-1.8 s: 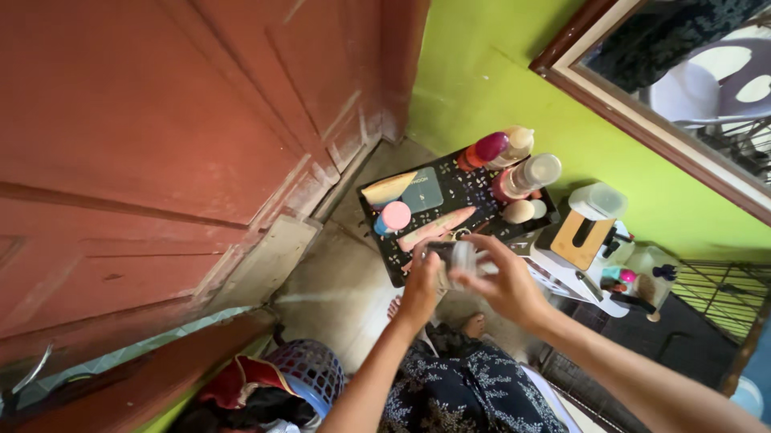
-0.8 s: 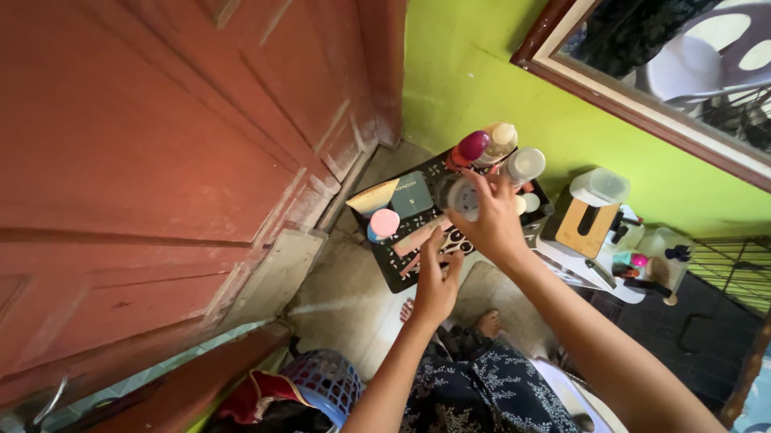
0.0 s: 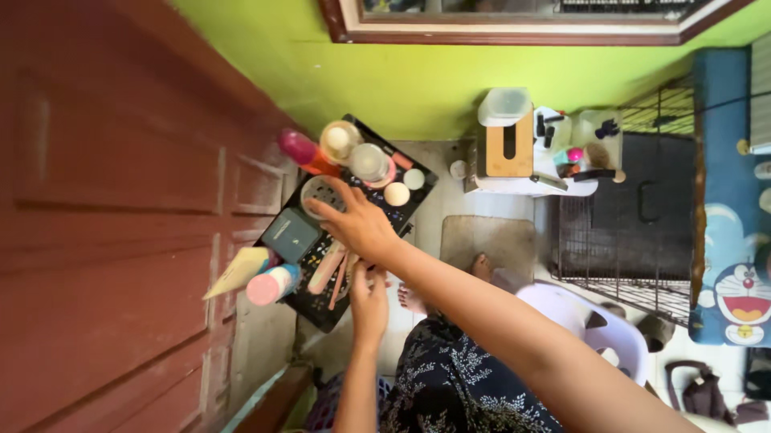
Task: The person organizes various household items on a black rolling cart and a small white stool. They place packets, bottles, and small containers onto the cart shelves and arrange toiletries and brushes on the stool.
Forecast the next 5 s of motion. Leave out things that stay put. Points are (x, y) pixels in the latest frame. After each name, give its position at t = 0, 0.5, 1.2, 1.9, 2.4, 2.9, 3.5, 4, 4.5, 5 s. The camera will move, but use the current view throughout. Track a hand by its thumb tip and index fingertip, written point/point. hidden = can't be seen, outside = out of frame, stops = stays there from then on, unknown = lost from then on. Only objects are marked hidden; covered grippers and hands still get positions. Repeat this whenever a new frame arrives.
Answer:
round clear jar with patterned lid: (322, 196) (335, 204) (328, 212) (326, 198) stops
orange-red bottle with magenta cap: (306, 153) (306, 153) (319, 165) stops
wooden hairbrush: (601, 160) (601, 160) (601, 160) (601, 160) (601, 160) (601, 160) (619, 147) (621, 149) (492, 229) (374, 260)
dark purple hair claw clip: (607, 127) (607, 127) (607, 127) (607, 127) (607, 127) (607, 127) (617, 133) (627, 133) (471, 192) (389, 207)
left hand: (382, 266)/(379, 258) (319, 173)/(258, 154) (341, 178)/(316, 148) (523, 224)/(510, 201) (591, 216)/(582, 201) (574, 218)/(563, 197) (570, 212)/(556, 198) (559, 211)/(553, 206) (461, 247)/(458, 247) (317, 276)/(306, 260)
right hand: (326, 227)/(310, 204) (331, 227)/(321, 203) (344, 226)/(326, 195) (530, 196)/(544, 176) (629, 177)/(626, 189) (609, 148)/(626, 138) (619, 144)/(625, 128) (614, 146)/(632, 124) (484, 242)/(482, 197) (375, 280)/(359, 242)

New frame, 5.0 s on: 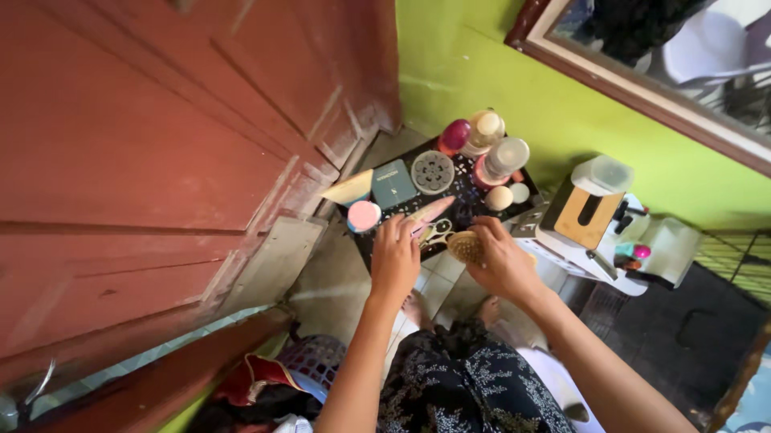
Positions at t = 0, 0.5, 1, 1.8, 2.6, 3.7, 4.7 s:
wooden hairbrush: (475, 249) (424, 244) (381, 131) stops
dark purple hair claw clip: (467, 209) (439, 140) stops
black rolling cart: (438, 200) (438, 200) (446, 199) (433, 194) (449, 159) (436, 126) (430, 122)
left hand: (414, 241)/(412, 223) (387, 275)/(389, 240) (355, 244)/(354, 240) (341, 238)/(354, 235) (346, 134)/(355, 148) (339, 88)/(349, 99) (342, 88)/(345, 98)
right hand: (471, 267)/(473, 227) (431, 257)/(415, 235) (485, 247)/(483, 231) (519, 155)/(515, 174) (534, 159)/(519, 178) (524, 130)/(506, 148) (519, 130)/(500, 153)

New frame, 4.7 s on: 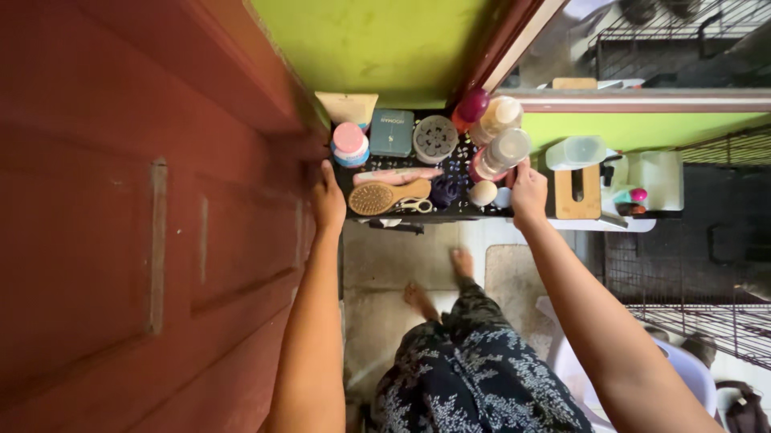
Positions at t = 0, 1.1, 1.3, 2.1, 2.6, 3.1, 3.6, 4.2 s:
left hand: (327, 163)/(330, 168) (325, 165)/(328, 167) (325, 166)/(328, 168) (324, 166)/(331, 168) (348, 230)/(365, 221) (552, 339)/(519, 272) (416, 398)/(458, 334) (418, 416)/(466, 363)
right hand: (524, 156)/(511, 184) (518, 146)/(508, 177) (518, 149)/(506, 178) (516, 149)/(503, 176) (579, 184)/(576, 174) (522, 261)/(478, 244) (572, 330)/(529, 298) (682, 323)/(613, 293)

